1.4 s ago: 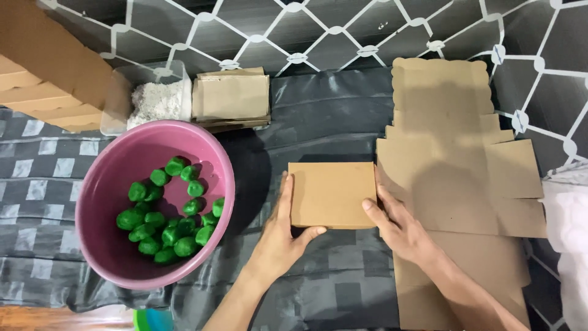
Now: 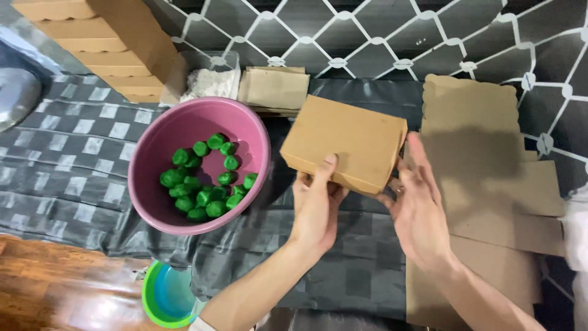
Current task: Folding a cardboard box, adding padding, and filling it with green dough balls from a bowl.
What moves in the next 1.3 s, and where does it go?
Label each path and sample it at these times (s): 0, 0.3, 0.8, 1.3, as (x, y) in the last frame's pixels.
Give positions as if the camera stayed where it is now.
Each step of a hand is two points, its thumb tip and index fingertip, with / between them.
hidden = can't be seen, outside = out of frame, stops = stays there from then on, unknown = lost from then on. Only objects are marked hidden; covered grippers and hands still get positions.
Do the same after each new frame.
closed brown cardboard box: (345, 144) (231, 65) (113, 14) outside
left hand: (332, 151)/(322, 150) (205, 86)/(214, 67) unknown
right hand: (402, 171)/(412, 136) (410, 190)/(408, 160) (419, 197)/(418, 168) (412, 191)/(410, 171)

